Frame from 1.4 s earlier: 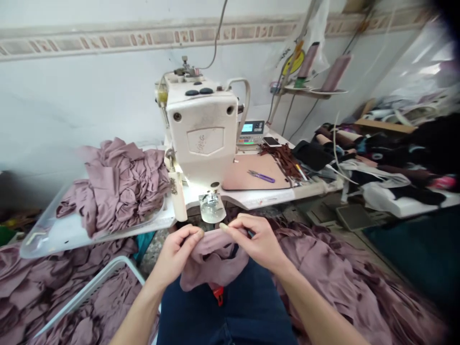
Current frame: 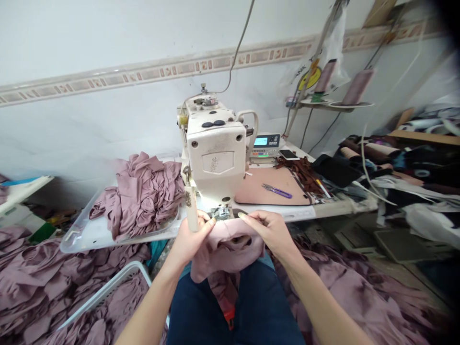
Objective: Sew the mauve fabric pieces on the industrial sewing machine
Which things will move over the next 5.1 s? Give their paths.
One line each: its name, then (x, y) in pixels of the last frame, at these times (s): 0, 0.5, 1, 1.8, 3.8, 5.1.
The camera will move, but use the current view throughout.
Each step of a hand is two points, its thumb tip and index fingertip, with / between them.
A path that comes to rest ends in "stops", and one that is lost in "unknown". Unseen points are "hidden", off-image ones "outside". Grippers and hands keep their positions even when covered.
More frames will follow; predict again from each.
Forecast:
mauve fabric piece: (227, 245) (225, 241) (210, 246) (243, 310) (233, 302) (230, 246)
left hand: (215, 219)/(208, 225) (210, 219)/(205, 226) (202, 223)/(198, 231) (239, 290)/(233, 299) (239, 298)/(235, 313) (216, 220)/(209, 226)
right hand: (241, 215)/(244, 226) (246, 220)/(246, 228) (219, 250)/(212, 256) (246, 288)/(247, 295) (285, 296)/(271, 267) (238, 218)/(243, 231)

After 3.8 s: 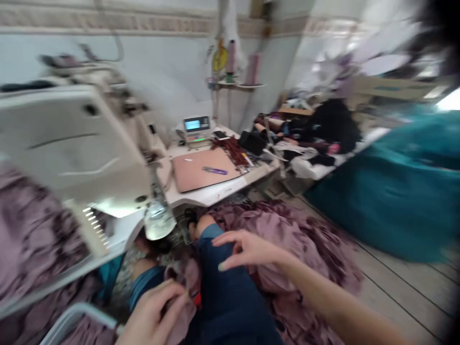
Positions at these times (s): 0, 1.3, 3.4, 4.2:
mauve fabric piece: (181, 305) (166, 250) hidden hidden
mauve fabric piece: hidden hidden outside (163, 301)
left hand: (186, 297)/(186, 314) (145, 229)/(139, 238) (72, 330)/(59, 300) (166, 285)/(167, 296)
right hand: (226, 269)/(216, 247) (169, 217)/(181, 226) outside/(152, 332) (170, 293)/(177, 294)

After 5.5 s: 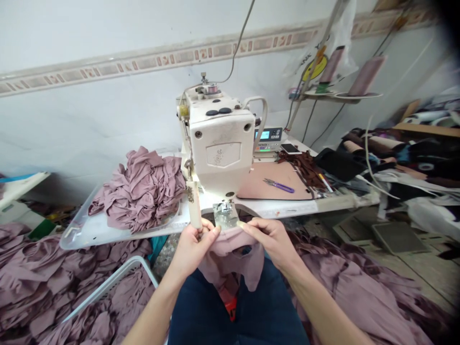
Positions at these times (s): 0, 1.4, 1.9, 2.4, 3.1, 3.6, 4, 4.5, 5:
mauve fabric piece: (233, 254) (214, 238) (241, 289) (243, 286) (232, 254) (237, 232) (237, 251) (245, 249) hidden
mauve fabric piece: hidden hidden hidden hidden hidden hidden hidden (129, 201) (171, 213)
left hand: (219, 227)/(213, 234) (200, 227)/(198, 236) (239, 287)/(235, 278) (228, 268)/(230, 261) (220, 226)/(214, 232) (220, 206)/(213, 212) (193, 224)/(194, 224) (132, 194)/(131, 196) (192, 236)/(194, 241)
right hand: (242, 224)/(245, 237) (224, 238)/(221, 243) (249, 298)/(262, 311) (241, 263)/(246, 275) (239, 224)/(243, 233) (243, 208)/(244, 215) (258, 245)/(266, 264) (262, 257)/(268, 267) unknown

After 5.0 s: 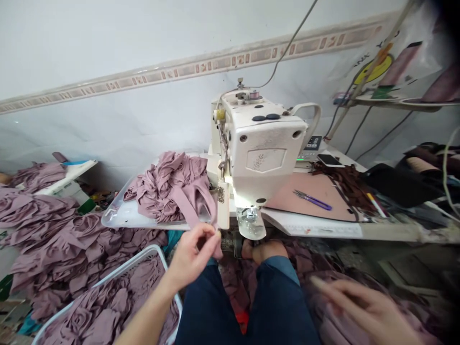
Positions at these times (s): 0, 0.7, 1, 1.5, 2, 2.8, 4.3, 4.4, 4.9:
mauve fabric piece: (197, 209) (226, 266) (238, 303) (252, 285) (254, 263) (257, 245) (261, 306) (262, 292) (261, 267)
left hand: (216, 235)/(216, 239) (233, 263)/(232, 257) (241, 279)/(233, 283) (238, 261)/(243, 265) (241, 232)/(241, 243) (242, 212)/(232, 218) (251, 284)/(245, 285) (246, 272)/(246, 265) (239, 238)/(241, 247)

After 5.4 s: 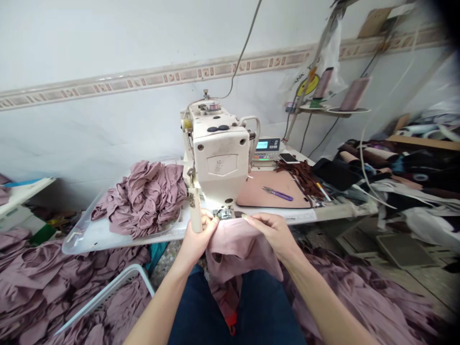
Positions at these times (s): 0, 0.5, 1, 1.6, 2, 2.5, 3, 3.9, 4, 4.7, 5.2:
mauve fabric piece: hidden hidden (130, 203) (196, 266) (220, 287) (239, 310) (223, 288) (226, 266) (228, 260) (233, 241) (210, 250)
left hand: (219, 218)/(210, 221) (190, 216)/(191, 217) (136, 202)/(135, 202) (203, 247)/(202, 247) (213, 257)/(214, 263) (224, 285)/(220, 294) (222, 274)/(222, 264) (213, 240)/(216, 249) (215, 235)/(216, 244) (221, 214)/(210, 221) (198, 236)/(195, 243)
right hand: (245, 218)/(245, 226) (256, 244)/(267, 265) (265, 253)/(272, 273) (280, 275)/(286, 284) (214, 294)/(222, 310) (225, 288)/(228, 294) (232, 270)/(241, 277) (238, 236)/(244, 247) (237, 230)/(244, 241) (243, 216)/(247, 225) (233, 255)/(225, 261)

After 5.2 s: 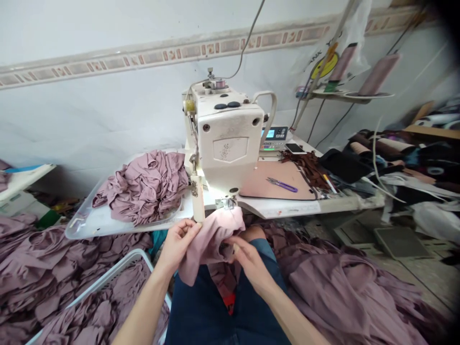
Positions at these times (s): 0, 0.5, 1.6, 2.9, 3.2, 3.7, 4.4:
mauve fabric piece: (211, 240) (239, 267) (235, 260) (251, 251) (244, 249) hidden hidden
mauve fabric piece: hidden hidden hidden hidden (113, 192) (124, 204) (232, 285)
left hand: (199, 225)/(196, 232) (221, 261)/(213, 264) (218, 235)/(223, 241) (133, 212)/(135, 214) (123, 191)/(117, 194) (134, 196)/(130, 195) (227, 282)/(223, 286)
right hand: (235, 245)/(226, 250) (243, 257)/(256, 274) (243, 234)/(241, 241) (277, 245)/(273, 254) (269, 254)/(270, 265) (285, 267)/(286, 267) (230, 280)/(231, 282)

